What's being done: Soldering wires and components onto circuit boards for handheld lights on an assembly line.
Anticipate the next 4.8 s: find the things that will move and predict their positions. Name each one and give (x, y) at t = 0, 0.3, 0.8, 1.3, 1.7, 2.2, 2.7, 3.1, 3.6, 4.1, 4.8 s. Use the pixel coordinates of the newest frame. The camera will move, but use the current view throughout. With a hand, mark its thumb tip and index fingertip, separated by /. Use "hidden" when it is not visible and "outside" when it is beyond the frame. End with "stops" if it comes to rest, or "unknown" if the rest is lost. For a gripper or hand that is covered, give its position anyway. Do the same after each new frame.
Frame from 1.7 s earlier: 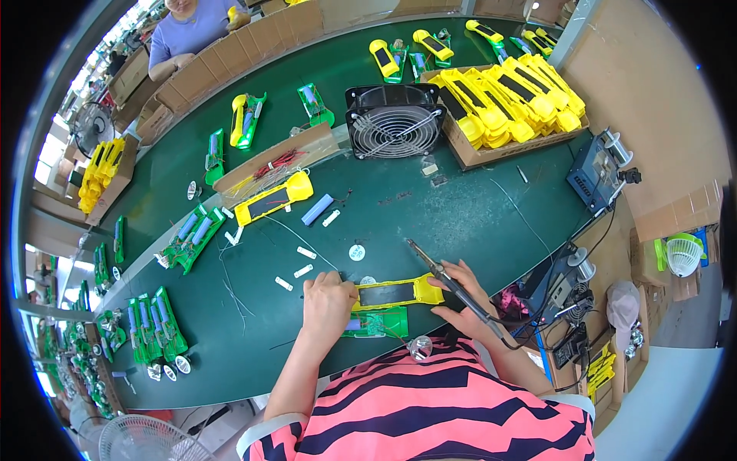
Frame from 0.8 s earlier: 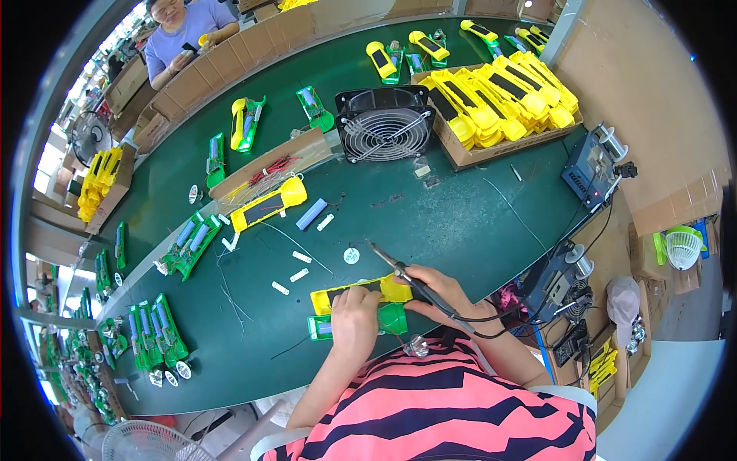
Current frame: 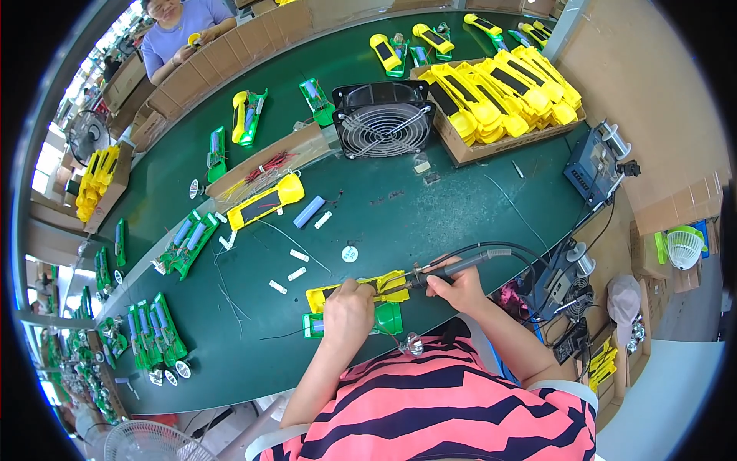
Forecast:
soldering iron: (438, 273) (440, 274) (410, 304) (413, 295) (426, 280) (452, 308) (452, 306) (454, 307) (457, 308) (454, 309) (448, 311)
yellow shell with solar panel: (358, 292) (358, 291) (355, 290) (360, 279) (360, 267) stops
green housing with battery and circuit board: (378, 320) (378, 320) (378, 321) (370, 310) (366, 299) stops
left hand: (367, 296)/(368, 294) (368, 296)/(369, 293) (368, 296)/(367, 293) (356, 310)/(346, 302) (378, 305)/(374, 298) (369, 310)/(368, 307) (368, 310)/(366, 308) (368, 308)/(366, 306) (368, 307)/(366, 305) (358, 320)/(350, 319) (370, 310)/(370, 305)
right hand: (427, 280)/(425, 272) (430, 281)/(427, 274) (396, 339)/(401, 287) (403, 319)/(402, 272) (408, 309)/(403, 263) (437, 311)/(441, 300) (433, 309)/(437, 299) (438, 310)/(440, 298) (443, 310)/(447, 299) (437, 313)/(441, 303) (430, 315)/(432, 304)

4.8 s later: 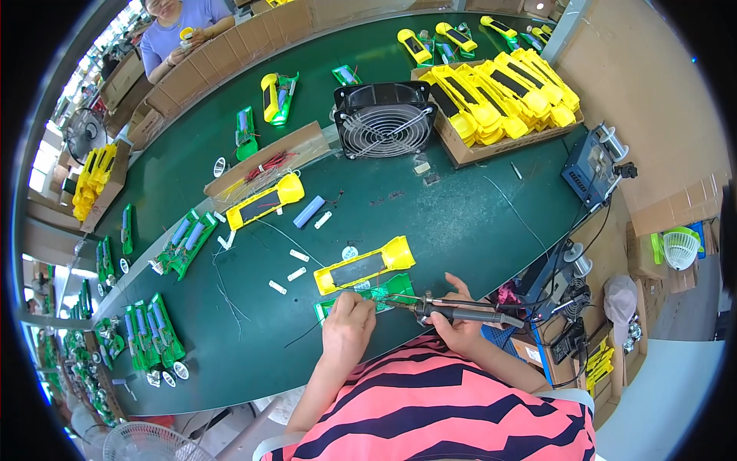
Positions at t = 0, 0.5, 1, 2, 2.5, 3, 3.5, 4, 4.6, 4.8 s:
soldering iron: (449, 311) (455, 310) (456, 313) (456, 308) (453, 307) (477, 298) (514, 277) (570, 145) (568, 108) (570, 106)
yellow shell with solar panel: (362, 266) (362, 266) (362, 266) (362, 266) (362, 266) (362, 266) (362, 268) (279, 168) (227, 123) (227, 123)
green housing with battery and circuit board: (371, 296) (371, 296) (371, 296) (371, 296) (371, 296) (371, 296) (371, 296) (306, 175) (239, 126) (239, 126)
left hand: (371, 311)/(371, 305) (371, 311)/(371, 306) (354, 324)/(341, 332) (370, 323)/(378, 309) (371, 324)/(376, 311) (372, 322)/(379, 309) (322, 297)/(320, 280) (278, 218)/(255, 195) (171, 198)/(167, 205) (124, 292)/(115, 290)
right hand: (431, 314)/(433, 304) (438, 312)/(443, 303) (440, 316)/(445, 304) (444, 308)/(446, 299) (440, 308)/(440, 300) (457, 299)/(459, 286) (497, 276)/(504, 261) (556, 135)/(562, 122) (560, 108)/(557, 91) (563, 109)/(559, 94)

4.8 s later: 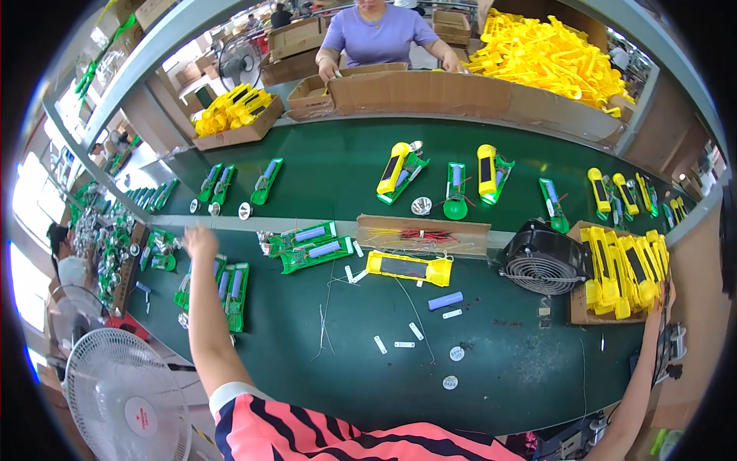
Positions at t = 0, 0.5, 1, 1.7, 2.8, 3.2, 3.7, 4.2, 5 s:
soldering iron: (666, 297) (572, 382) (510, 392) (510, 394) (494, 417) (491, 398) (491, 397) (489, 397) (505, 417)
yellow shell with solar panel: hidden (550, 336) (491, 355) (489, 356) (460, 391) stops
green housing with battery and circuit board: (211, 288) (211, 288) (211, 279) (247, 311) (449, 413) stops
left hand: (213, 234)/(205, 225) (205, 266)/(208, 251) (213, 274)/(216, 257) (235, 293)/(217, 278) (433, 375)/(436, 374) (431, 382)/(432, 381) stops
right hand: (659, 297)/(663, 282) (568, 376)/(579, 366) (506, 390)/(512, 377) (505, 392)/(512, 378) (481, 417)/(493, 402) (482, 399)/(485, 392) (481, 397)/(484, 389) (479, 396)/(480, 389) (495, 414)/(504, 402)

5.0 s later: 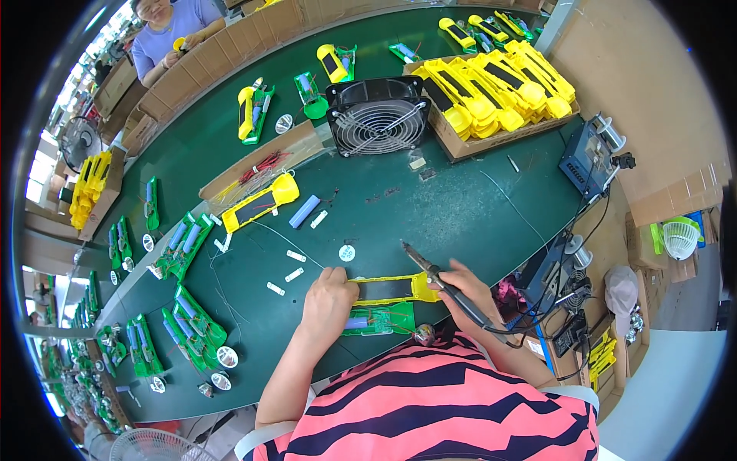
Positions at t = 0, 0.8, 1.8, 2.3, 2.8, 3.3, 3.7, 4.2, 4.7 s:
soldering iron: (451, 292) (458, 284) (456, 272) (451, 273) (430, 302) (428, 289) (449, 292) (463, 311) (463, 310)
yellow shell with solar panel: (387, 289) (392, 290) (372, 289) (371, 290) (371, 287) (377, 271) (379, 265) stops
green housing with battery and circuit board: (378, 320) (378, 320) (378, 320) (378, 320) (391, 316) (386, 300) stops
left hand: (350, 294)/(349, 295) (368, 302)/(371, 293) (375, 296)/(378, 294) (376, 296)/(379, 294) (377, 295)/(379, 294) (371, 303)/(364, 296) (384, 307)/(384, 303) (379, 309)/(376, 307) (380, 309)/(377, 307)
right hand: (438, 294)/(438, 277) (437, 303)/(441, 268) (445, 280)/(442, 270) (441, 278)/(438, 271) (413, 330)/(416, 284) (416, 314)/(415, 266) (427, 307)/(429, 275) (444, 314)/(448, 305) (444, 315)/(448, 304)

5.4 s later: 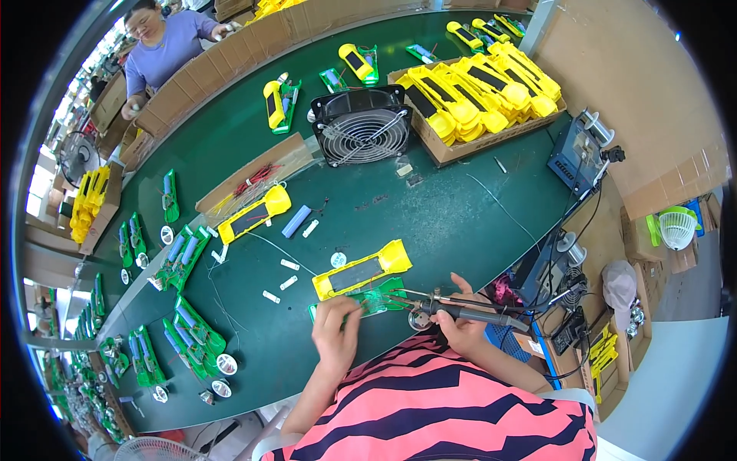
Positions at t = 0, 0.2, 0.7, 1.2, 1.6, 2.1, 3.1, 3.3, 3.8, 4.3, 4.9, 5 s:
soldering iron: (454, 310) (453, 310) (453, 308) (451, 309) (450, 308) (472, 293) (519, 262) (529, 238) (535, 144) (499, 114) (505, 227) (470, 260)
yellow shell with solar panel: (359, 272) (359, 272) (359, 272) (359, 272) (359, 272) (359, 272) (361, 282) (354, 276) (248, 114) (254, 110) stops
green housing with battery and circuit board: (368, 300) (368, 300) (368, 300) (368, 300) (368, 300) (368, 300) (376, 300) (377, 288) (264, 112) stops
yellow shell with solar panel: hidden hidden hidden hidden hidden hidden hidden hidden hidden hidden (442, 196) (411, 230)
green housing with battery and circuit board: hidden hidden hidden hidden hidden (189, 349) (189, 349) (189, 349) (189, 349) (189, 349) (194, 324) (214, 330)
left hand: (354, 316)/(352, 310) (350, 335)/(358, 318) (367, 324)/(372, 310) (366, 325)/(372, 309) (367, 320)/(374, 309) (368, 319)/(374, 308) (351, 319)/(336, 306) (340, 308)/(323, 299) (275, 136)/(249, 131) (188, 310)/(171, 300) (178, 308)/(156, 283) (194, 316)/(180, 303)
right hand: (435, 314)/(440, 304) (434, 314)/(438, 306) (439, 310)/(441, 300) (432, 313)/(436, 303) (430, 312)/(435, 302) (455, 296)/(457, 283) (503, 260)/(510, 243) (516, 236)/(523, 223) (514, 139)/(524, 115) (495, 129)/(492, 97) (483, 228)/(495, 208) (454, 257)/(460, 240)

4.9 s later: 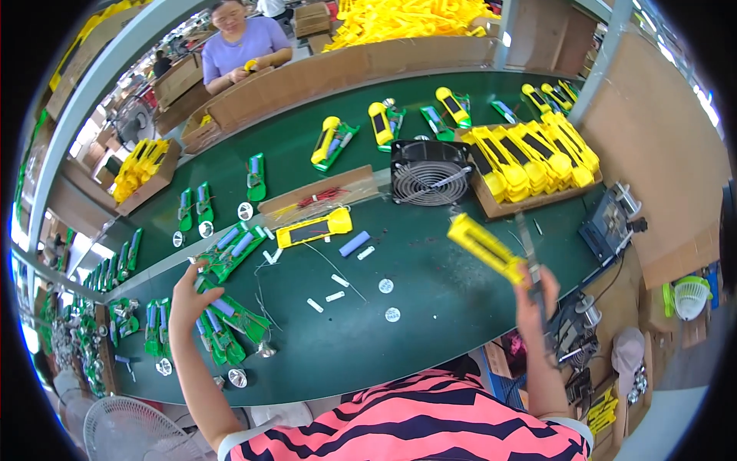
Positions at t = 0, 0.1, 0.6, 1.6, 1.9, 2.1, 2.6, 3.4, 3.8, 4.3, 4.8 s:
soldering iron: (536, 282) (500, 308) (467, 318) (452, 319) (435, 318) (434, 318) (452, 317) (463, 326) (464, 324) (445, 318) (463, 309)
yellow shell with solar panel: (486, 248) (454, 274) (423, 289) (399, 326) (400, 326) (398, 327) (400, 326) (401, 326) (404, 325) (387, 321) (385, 321)
green housing with battery and circuit board: (234, 313) (258, 323) (399, 332) (395, 345) stops
left hand: (219, 296)/(202, 267) (237, 307)/(227, 291) (389, 340)/(387, 333) (365, 326)/(366, 326) (367, 326)/(368, 327) (367, 327)/(368, 327) (368, 327)/(368, 328) (362, 327)/(363, 328) (396, 352)/(403, 345) (392, 335)/(397, 328) (391, 327)/(392, 325)
right hand: (516, 281)/(529, 265) (486, 303)/(494, 289) (457, 319)/(460, 300) (433, 324)/(433, 315) (424, 321)/(422, 315) (421, 322)/(421, 316) (441, 320)/(439, 313) (442, 340)/(451, 310) (444, 340)/(453, 308) (430, 334)/(432, 302) (453, 316)/(453, 306)

